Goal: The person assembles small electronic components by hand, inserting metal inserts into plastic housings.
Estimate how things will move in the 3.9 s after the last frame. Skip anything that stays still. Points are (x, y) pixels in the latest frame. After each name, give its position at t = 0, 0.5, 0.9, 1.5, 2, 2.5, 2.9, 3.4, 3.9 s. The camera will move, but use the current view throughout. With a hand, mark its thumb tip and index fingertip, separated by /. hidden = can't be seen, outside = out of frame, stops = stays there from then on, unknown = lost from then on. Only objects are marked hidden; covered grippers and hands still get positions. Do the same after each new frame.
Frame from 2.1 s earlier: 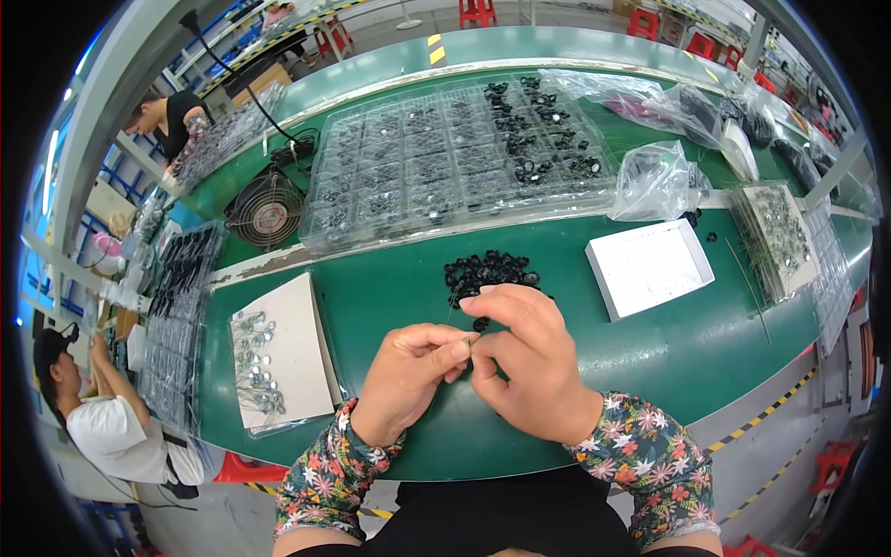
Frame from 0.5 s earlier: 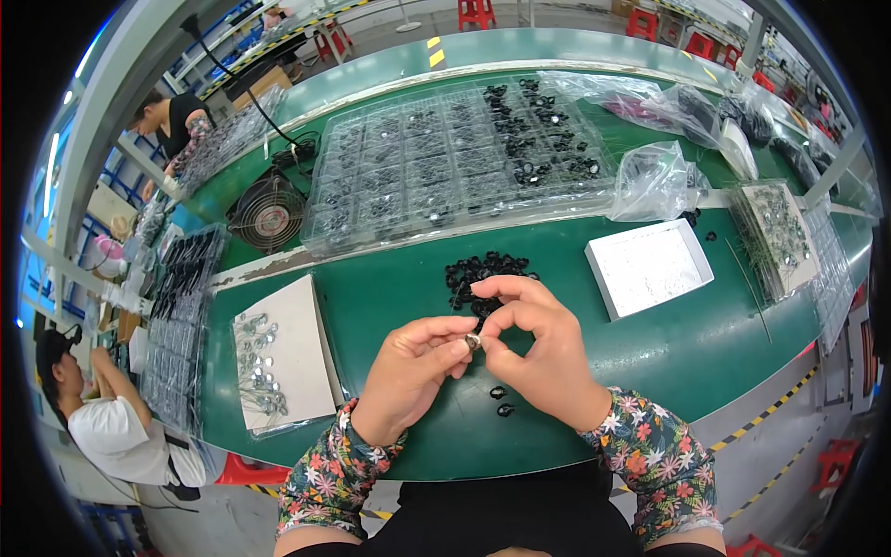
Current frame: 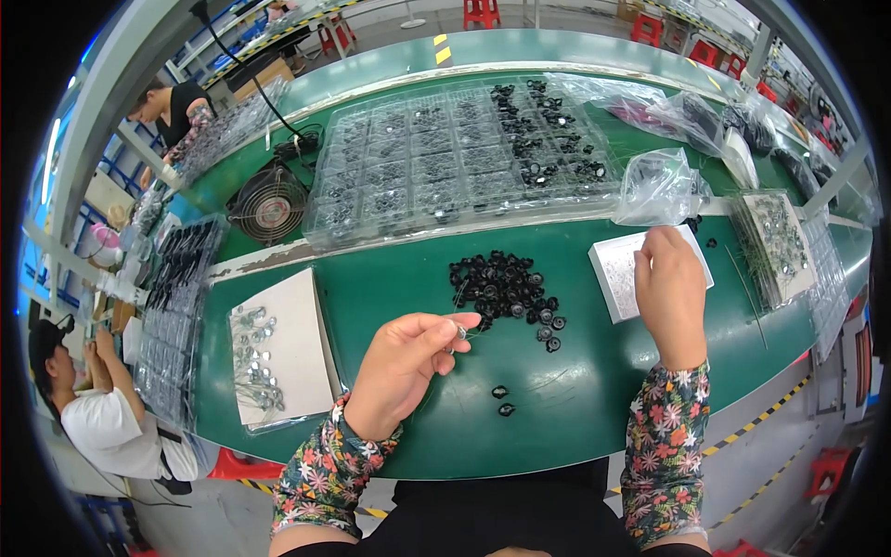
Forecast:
small silver disc insert with thin wires: (461, 330) (475, 337) (471, 331) (486, 322) (533, 280) (491, 332) (483, 343) stops
left hand: (450, 326)/(464, 330) (463, 336)/(479, 333) (460, 334)/(477, 329) (469, 342)/(488, 316) (481, 330)/(480, 318) (476, 337)/(473, 333) (468, 343)/(484, 317) (470, 349)/(481, 326) (473, 349)/(483, 326)
right hand: (643, 260)/(646, 256) (486, 351)/(481, 322) (488, 340)/(479, 322) (500, 326)/(498, 315) (542, 290)/(546, 276) (506, 338)/(503, 324) (498, 349)/(494, 336) (501, 349)/(497, 332) (502, 345)/(497, 328)

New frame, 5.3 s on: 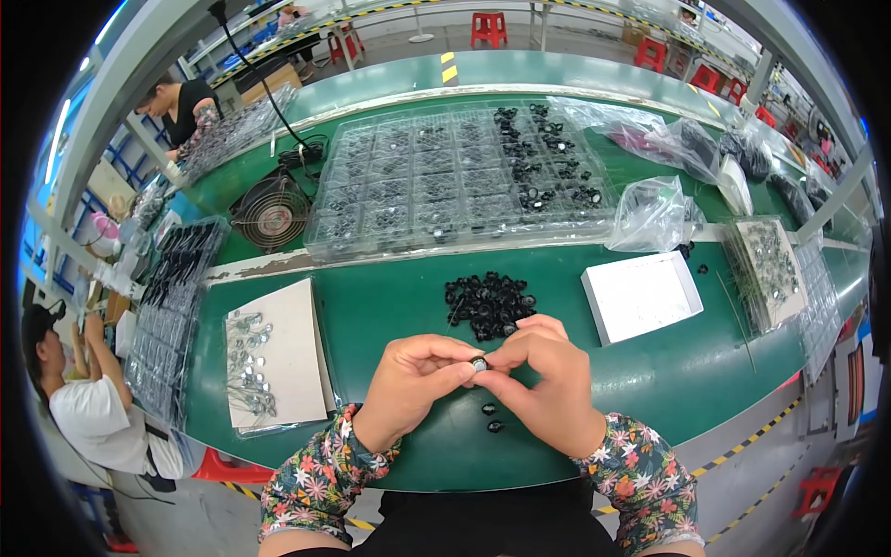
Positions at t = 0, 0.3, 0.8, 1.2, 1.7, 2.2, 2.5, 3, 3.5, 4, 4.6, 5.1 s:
small silver disc insert with thin wires: (479, 366) (478, 368) (482, 366) (479, 352) (477, 351) (475, 351) (474, 350) (478, 354) (472, 348) (467, 341) (466, 339) (450, 344)
small black plastic housing: (479, 363) (478, 365) (482, 365) (479, 352) (475, 356) (473, 351) (474, 350) (479, 354) (480, 358) (467, 343) (467, 340) (450, 344)
left hand: (471, 371)/(480, 354) (470, 371)/(478, 357) (471, 376)/(485, 357) (469, 364)/(482, 345) (472, 364)/(477, 345) (472, 358)/(479, 340) (472, 363)/(483, 329) (479, 370)/(490, 338) (481, 360)/(494, 348) (470, 357)/(480, 326) (471, 354)/(478, 322) (454, 353)/(459, 328)
right hand: (484, 377)/(499, 368) (478, 376)/(498, 365) (484, 373)/(499, 362) (483, 365)/(489, 348) (489, 361)/(499, 357) (488, 355)/(495, 352) (493, 352)/(498, 348) (495, 357)/(500, 352) (493, 358)/(504, 359) (487, 351)/(486, 339) (497, 352)/(490, 344) (509, 350)/(505, 345)

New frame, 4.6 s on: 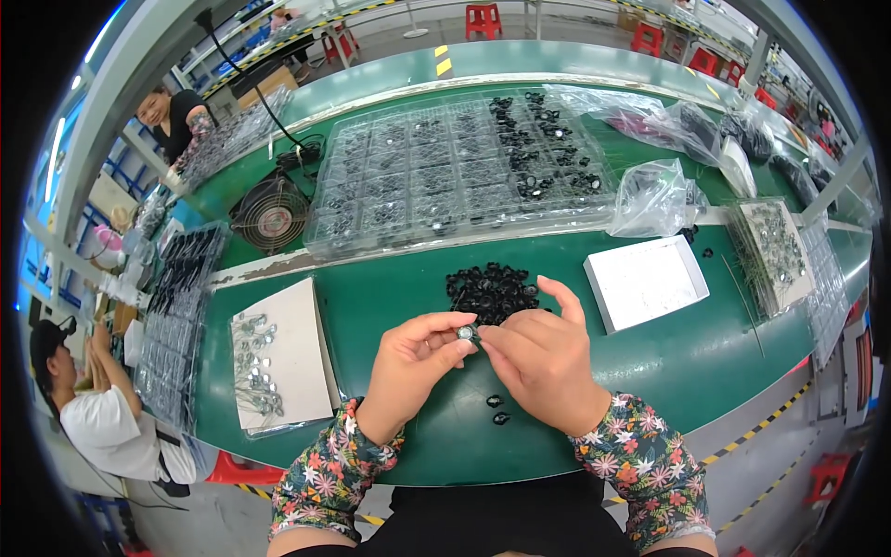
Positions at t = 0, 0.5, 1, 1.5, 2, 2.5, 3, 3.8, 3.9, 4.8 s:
small silver disc insert with thin wires: (466, 333) (451, 339) (492, 370) (496, 390) stops
small black plastic housing: (468, 334) (450, 339) (490, 371) (495, 391) stops
small silver disc insert with thin wires: hidden hidden hidden hidden (447, 358) (435, 362) (413, 351) (453, 368) (457, 366) (459, 364)
small silver disc insert with thin wires: hidden hidden hidden hidden (437, 364) (415, 356) (398, 349) (406, 334) stops
left hand: (474, 348)/(479, 315) (456, 347)/(460, 322) (489, 378)/(497, 360) (497, 403)/(503, 389) (434, 337)/(441, 324) (437, 371)/(436, 356) (415, 359)/(416, 346) (401, 304)/(412, 291) (405, 298)/(412, 283) (443, 307)/(443, 293)
right hand: (499, 345)/(492, 337) (511, 343)/(507, 338) (549, 365)/(557, 368) (557, 398)/(559, 394) (537, 377)/(539, 376) (457, 365)/(459, 361) (451, 353)/(454, 349) (470, 366)/(466, 360) (473, 365)/(470, 358) (473, 362)/(475, 357)

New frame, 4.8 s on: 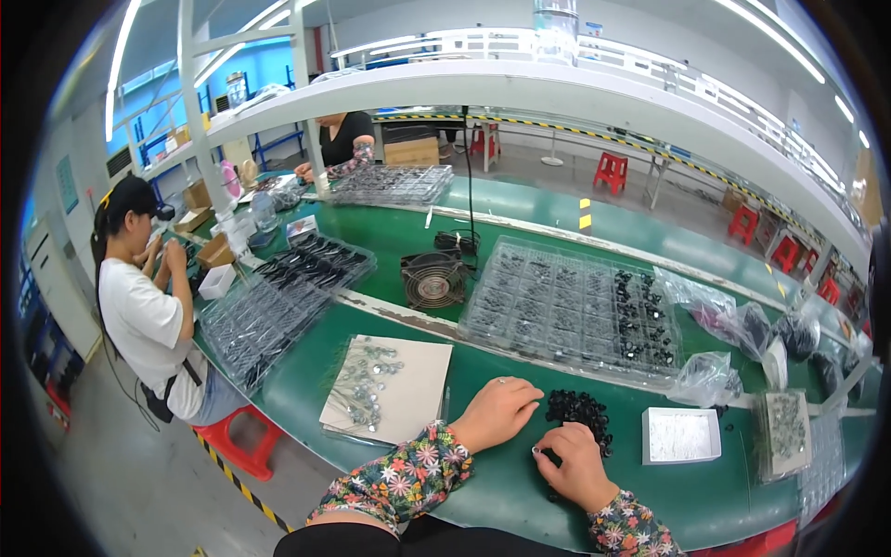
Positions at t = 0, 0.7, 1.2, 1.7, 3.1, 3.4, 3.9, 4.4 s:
small silver disc insert with thin wires: (536, 451) (537, 444) (562, 418) (558, 432) hidden hidden (565, 443) (559, 438)
left hand: (541, 407)/(545, 398) (535, 408)/(539, 401) (531, 398)/(534, 390) (559, 436)/(564, 428) (565, 450)/(571, 444) (563, 449)/(569, 447) (557, 448)/(568, 442) (558, 449)/(569, 431)
right hand: (544, 454)/(548, 450) (541, 451)/(546, 444) (562, 427)/(571, 417) (561, 444)/(568, 431) (580, 453)/(582, 431) (577, 451)/(580, 438) stops

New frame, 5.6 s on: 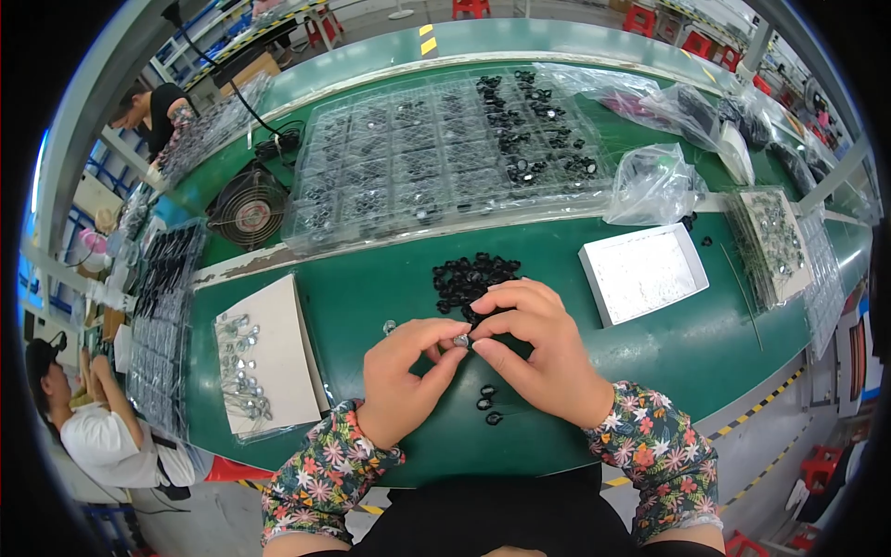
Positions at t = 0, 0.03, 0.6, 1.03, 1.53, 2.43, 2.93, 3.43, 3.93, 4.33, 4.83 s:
small silver disc insert with thin wires: (462, 341) (464, 342) (467, 346) (466, 343) (470, 347) (445, 332) (481, 333) (495, 332) (599, 272) (571, 284) (507, 325)
left hand: (467, 352)/(467, 324) (468, 353)/(470, 325) (464, 355)/(466, 336) (464, 353)/(463, 337) (469, 358)/(468, 340) (439, 334)/(450, 319) (464, 349)/(486, 326) (473, 366)/(494, 324) (533, 362)/(546, 346) (513, 349)/(522, 335) (474, 344)/(485, 315)
right hand: (486, 350)/(491, 338) (484, 351)/(489, 340) (485, 356)/(485, 347) (490, 355)/(489, 344) (494, 342)/(498, 341) (636, 280)/(640, 283) (519, 330)/(520, 316) (506, 338)/(512, 327) (590, 282)/(609, 264) (572, 295)/(586, 276) (518, 333)/(525, 319)

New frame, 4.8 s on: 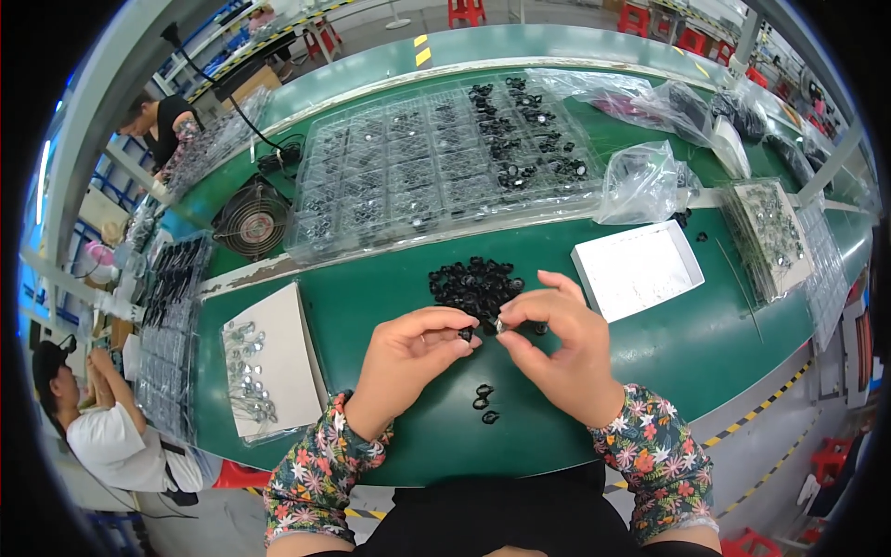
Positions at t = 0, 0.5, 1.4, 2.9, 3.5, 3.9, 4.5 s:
small silver disc insert with thin wires: (498, 326) (484, 338) hidden (475, 348) (489, 337) (486, 339) (485, 343)
small black plastic housing: (466, 333) (475, 344) (450, 323) hidden hidden (446, 345) hidden
left hand: (469, 345)/(479, 317) (469, 358)/(478, 327) (449, 334)/(458, 310) (472, 343)/(470, 347) (459, 331)/(483, 328) (450, 343)/(473, 303) (458, 339)/(479, 328)
right hand: (510, 333)/(516, 319) (497, 346)/(502, 335) (517, 353)/(515, 344) (496, 358)/(496, 342) (508, 345)/(508, 331) (503, 347)/(505, 331) (500, 352)/(503, 335)

